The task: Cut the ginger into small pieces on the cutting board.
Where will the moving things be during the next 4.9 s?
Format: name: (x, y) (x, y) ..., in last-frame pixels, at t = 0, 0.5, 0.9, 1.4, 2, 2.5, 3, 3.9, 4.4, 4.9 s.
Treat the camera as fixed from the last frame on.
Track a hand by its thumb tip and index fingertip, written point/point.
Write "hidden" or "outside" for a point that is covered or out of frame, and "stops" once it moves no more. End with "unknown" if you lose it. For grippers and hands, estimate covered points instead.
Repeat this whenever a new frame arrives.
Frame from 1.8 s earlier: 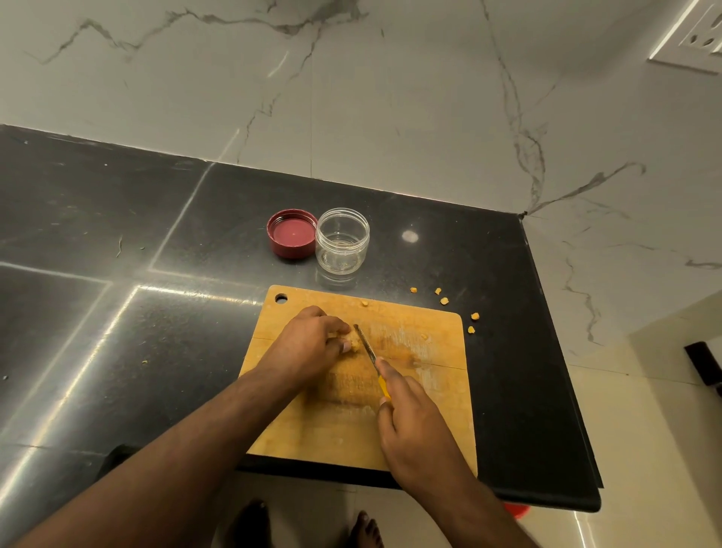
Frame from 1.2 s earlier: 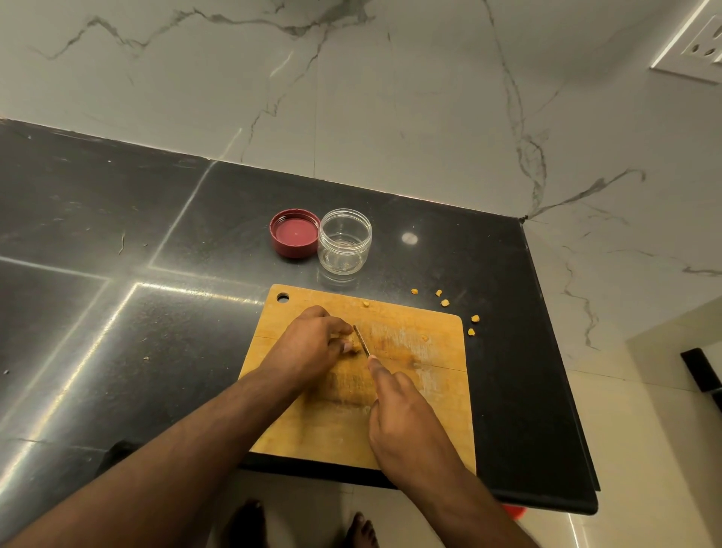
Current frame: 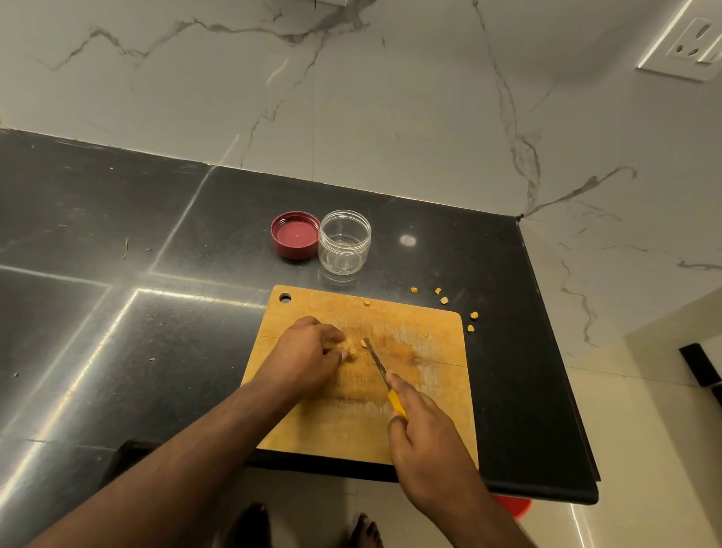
yellow-handled knife: (387, 382) (368, 369) (368, 367) (374, 373) (368, 371) (362, 367) (378, 397) (368, 371) (363, 365) (373, 388)
right hand: (390, 404)/(386, 357) (370, 391)/(367, 345) (368, 391)/(364, 346) (377, 396)/(375, 350) (368, 396)/(363, 350) (362, 391)/(357, 348) (384, 427)/(379, 379) (371, 396)/(365, 352) (368, 389)/(358, 348) (380, 419)/(372, 370)

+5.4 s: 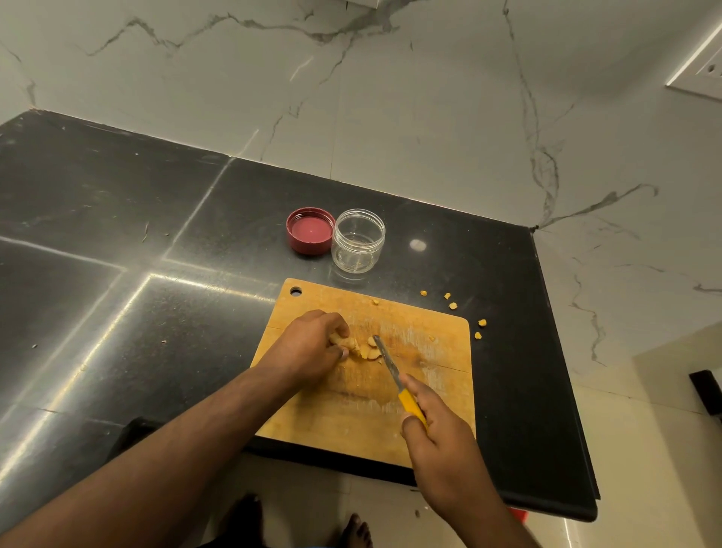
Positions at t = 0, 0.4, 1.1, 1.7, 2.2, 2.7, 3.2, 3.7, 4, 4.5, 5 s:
yellow-handled knife: (398, 381) (386, 387) (405, 376) (398, 392) (394, 385) (376, 369) (372, 366) (369, 364) (369, 368) (372, 377) (381, 397)
piece of ginger root: (344, 342) (335, 336) (321, 314) (331, 324) (350, 342) stops
pile of ginger slices: (369, 353) (369, 353) (308, 383) stops
left hand: (347, 347)/(349, 329) (339, 338)/(342, 325) (328, 316)/(325, 303) (341, 327)/(339, 312) (355, 346)/(356, 329) (352, 347)/(358, 331) (352, 346)/(358, 331) (352, 343)/(355, 331) stops
right hand: (405, 409)/(397, 365) (392, 409)/(387, 366) (407, 402)/(404, 361) (407, 424)/(399, 379) (399, 412)/(395, 368) (378, 397)/(377, 351) (374, 391)/(370, 348) (374, 392)/(367, 348) (374, 395)/(366, 350) (373, 410)/(370, 361) (384, 435)/(382, 382)

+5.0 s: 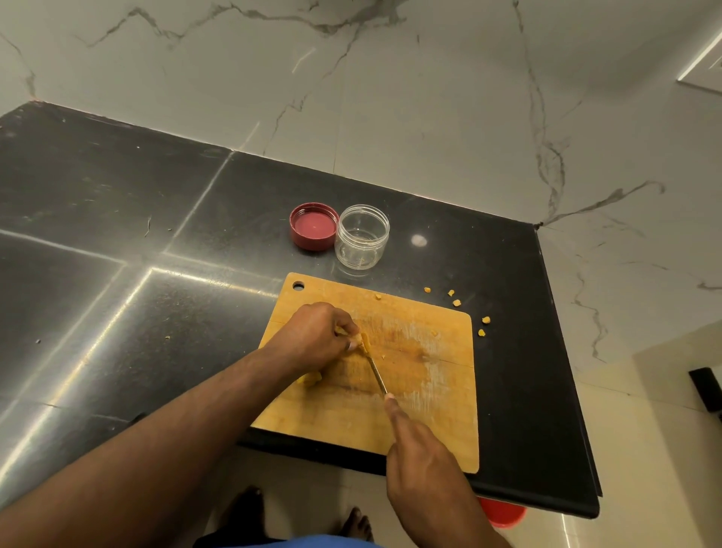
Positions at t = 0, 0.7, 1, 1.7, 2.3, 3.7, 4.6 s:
yellow-handled knife: (386, 394) (396, 373) (388, 377) (391, 375) (376, 365) (367, 357) (386, 377)
right hand: (389, 433)/(387, 380) (397, 399)/(395, 354) (391, 398)/(388, 354) (394, 405)/(389, 357) (379, 396)/(375, 348) (375, 390)/(367, 343) (390, 406)/(386, 359)

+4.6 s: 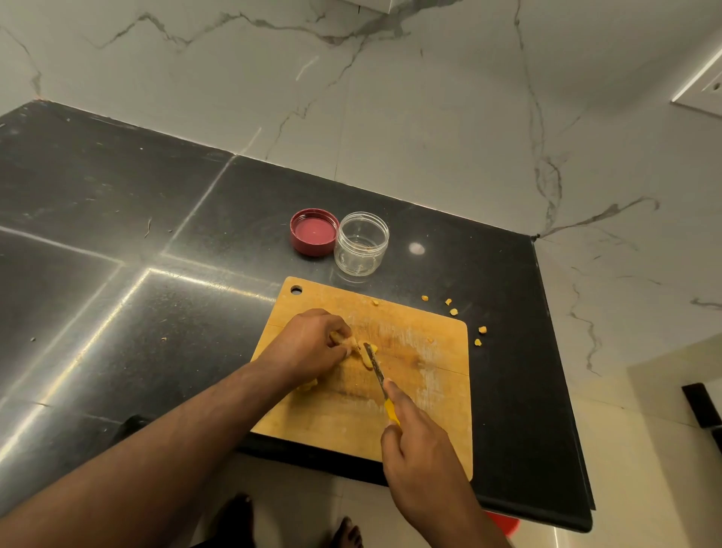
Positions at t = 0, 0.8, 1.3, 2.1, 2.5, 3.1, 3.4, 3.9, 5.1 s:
yellow-handled knife: (382, 384) (364, 362) (360, 359) (376, 380) (382, 382) (378, 389) (365, 388) (346, 402) (398, 378)
piece of ginger root: (345, 341) (343, 339) (343, 339) (342, 338) (334, 336) (323, 320) (318, 313) (314, 307) (355, 338)
left hand: (351, 345)/(352, 328) (352, 343)/(353, 331) (352, 342)/(351, 329) (351, 342)/(351, 328) (344, 338)/(343, 326) (334, 321)/(330, 310) (328, 313)/(321, 307) (324, 310)/(318, 300) (360, 345)/(365, 329)
right hand: (386, 413)/(383, 366) (367, 393)/(362, 348) (364, 390)/(360, 346) (381, 412)/(377, 365) (386, 407)/(383, 364) (388, 416)/(379, 373) (373, 412)/(364, 368) (362, 423)/(350, 379) (399, 405)/(399, 362)

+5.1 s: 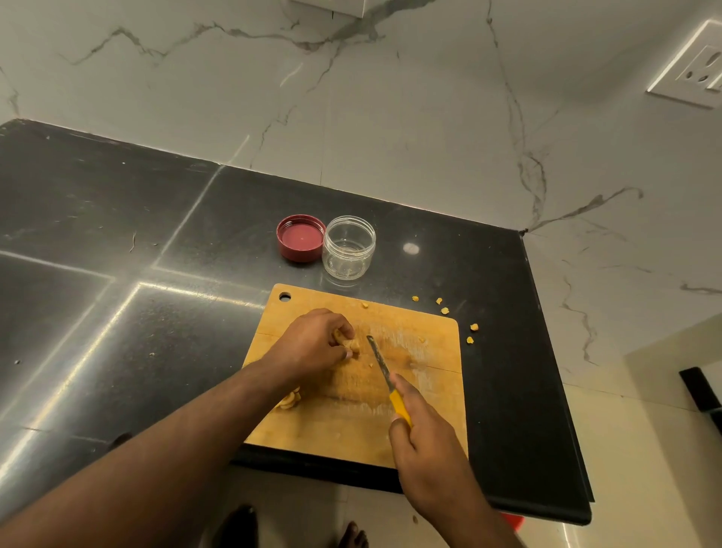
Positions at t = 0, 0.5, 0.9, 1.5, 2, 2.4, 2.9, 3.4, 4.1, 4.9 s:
yellow-handled knife: (389, 381) (371, 370) (367, 367) (362, 363) (382, 396) (366, 396) (381, 374) (368, 365) (361, 356) (389, 390)
piece of ginger root: (346, 342) (344, 342) (345, 342) (346, 340) (346, 342) (333, 327) (345, 338) (343, 339) (344, 338) (334, 327)
left hand: (351, 350)/(356, 333) (351, 350)/(354, 333) (352, 348)/(355, 332) (353, 346)/(353, 331) (351, 350)/(353, 330) (345, 333)/(343, 316) (351, 347)/(352, 328) (351, 347)/(352, 329) (351, 345)/(351, 329) (345, 331)/(341, 316)
right hand: (391, 409)/(389, 365) (370, 397)/(370, 353) (366, 396)/(367, 352) (362, 395)/(361, 350) (384, 429)/(384, 379) (376, 426)/(361, 383) (384, 401)/(382, 357) (366, 393)/(368, 348) (361, 385)/(359, 342) (391, 416)/(384, 373)

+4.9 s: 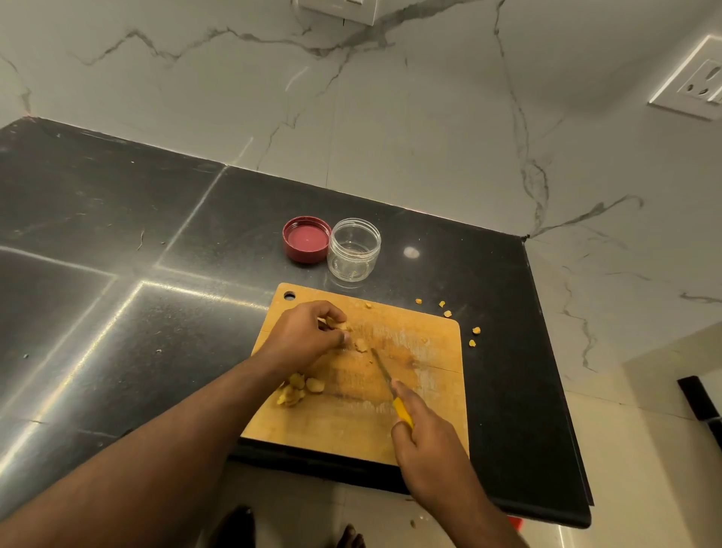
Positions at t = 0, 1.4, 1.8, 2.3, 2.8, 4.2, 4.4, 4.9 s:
yellow-handled knife: (393, 390) (394, 385) (378, 382) (377, 377) (381, 372) (373, 382) (371, 378) (391, 393)
piece of ginger root: (338, 328) (350, 344) stops
left hand: (350, 332)/(346, 317) (357, 354)/(360, 334) (352, 349)/(355, 331) (357, 345)/(356, 327) stops
right hand: (395, 415)/(388, 373) (399, 410)/(391, 368) (381, 404)/(379, 362) (379, 405)/(379, 360) (383, 397)/(382, 355) (371, 411)/(373, 365) (370, 406)/(372, 363) (393, 416)/(391, 371)

